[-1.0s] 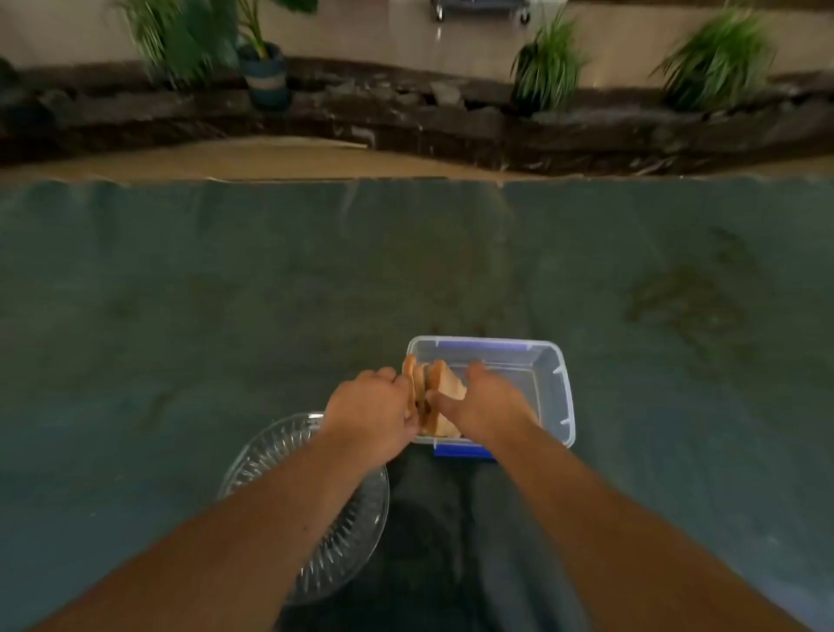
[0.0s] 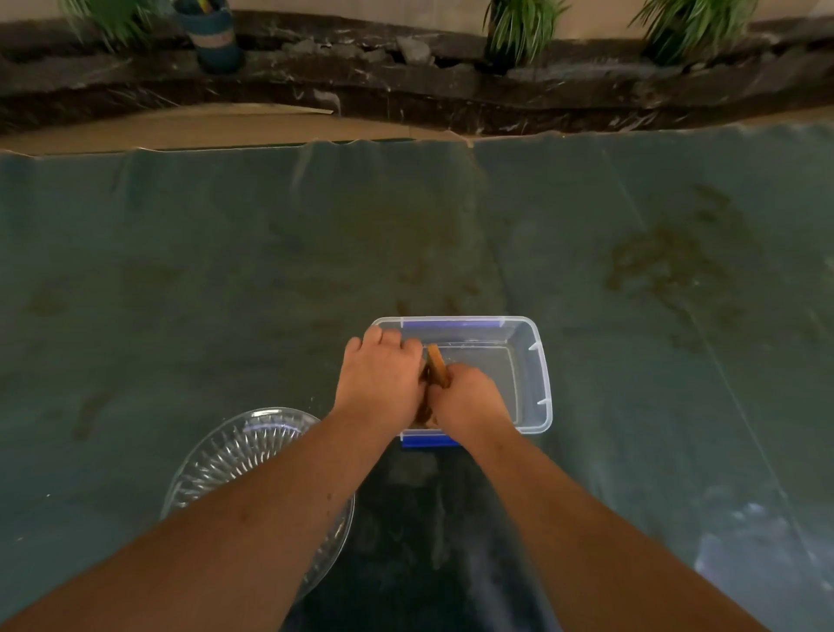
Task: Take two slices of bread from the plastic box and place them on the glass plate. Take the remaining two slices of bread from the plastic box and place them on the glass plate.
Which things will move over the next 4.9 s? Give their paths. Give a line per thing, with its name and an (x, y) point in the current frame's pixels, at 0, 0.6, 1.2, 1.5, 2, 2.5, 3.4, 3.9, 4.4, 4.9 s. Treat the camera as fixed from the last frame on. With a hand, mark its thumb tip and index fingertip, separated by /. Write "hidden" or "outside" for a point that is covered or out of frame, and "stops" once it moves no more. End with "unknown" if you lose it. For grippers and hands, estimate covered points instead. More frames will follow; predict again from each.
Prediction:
slice of bread: (438, 369) (372, 377) (306, 467) (297, 464) (305, 453) (313, 456) stops
slice of bread: hidden (292, 383) (207, 497) (205, 490) (212, 474) (201, 474) stops
slice of bread: hidden hidden (344, 385) (344, 385) (344, 385) (344, 385) (375, 377) (368, 381) (207, 477) (198, 531)
slice of bread: hidden hidden (349, 395) (349, 395) (349, 395) (349, 395) (398, 399) (420, 394) (334, 455) (287, 513)
left hand: (425, 373)/(409, 361) (273, 357)/(262, 342) (182, 491)/(165, 457) (227, 556)/(231, 509) (246, 530)/(241, 478) (283, 421)/(280, 424) (390, 359)/(372, 350) (363, 356)/(357, 350) (210, 449)/(211, 439) (169, 521)/(167, 504)
right hand: (430, 381)/(430, 395) (377, 361)/(367, 381) (319, 468)/(331, 444) (267, 538)/(255, 472) (261, 536)/(264, 461) (347, 399)/(350, 385) (378, 389)/(394, 362) (441, 377)/(438, 358) (367, 432)/(358, 389) (321, 501)/(319, 452)

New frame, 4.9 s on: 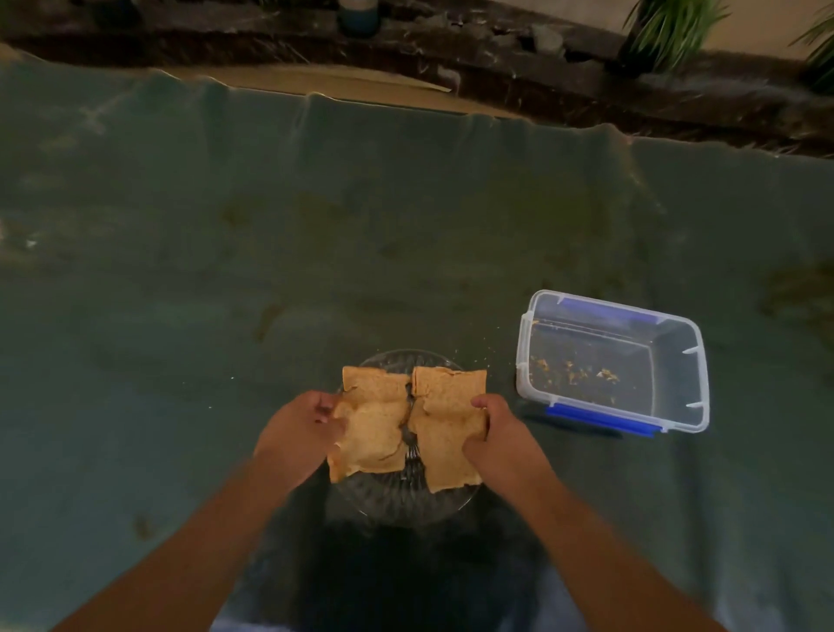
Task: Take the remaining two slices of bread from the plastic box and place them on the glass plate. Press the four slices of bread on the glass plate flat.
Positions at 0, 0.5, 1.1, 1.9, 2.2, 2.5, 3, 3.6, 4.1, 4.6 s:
slice of bread: (370, 438) (386, 434) (391, 437) (374, 489) (382, 492) (382, 492) (383, 486) (384, 471) (392, 478) (392, 478)
slice of bread: (447, 443) (435, 443) (438, 446) (437, 489) (430, 492) (430, 492) (431, 490) (431, 469) (421, 477) (421, 477)
left hand: (342, 424)/(338, 410) (399, 448)/(384, 401) (407, 432)/(392, 397) (399, 436)/(398, 431) (393, 435)/(388, 418) (401, 440)/(398, 402) (406, 440)/(397, 400) (400, 461)/(392, 406) (407, 438)/(399, 399) (406, 441)/(398, 401)
right hand: (473, 442)/(472, 399) (431, 448)/(433, 406) (431, 421)/(448, 404) (430, 440)/(431, 442) (438, 438)/(432, 411) (442, 440)/(431, 397) (426, 437)/(428, 390) (430, 503)/(430, 459) (414, 440)/(430, 390) (414, 444)/(430, 396)

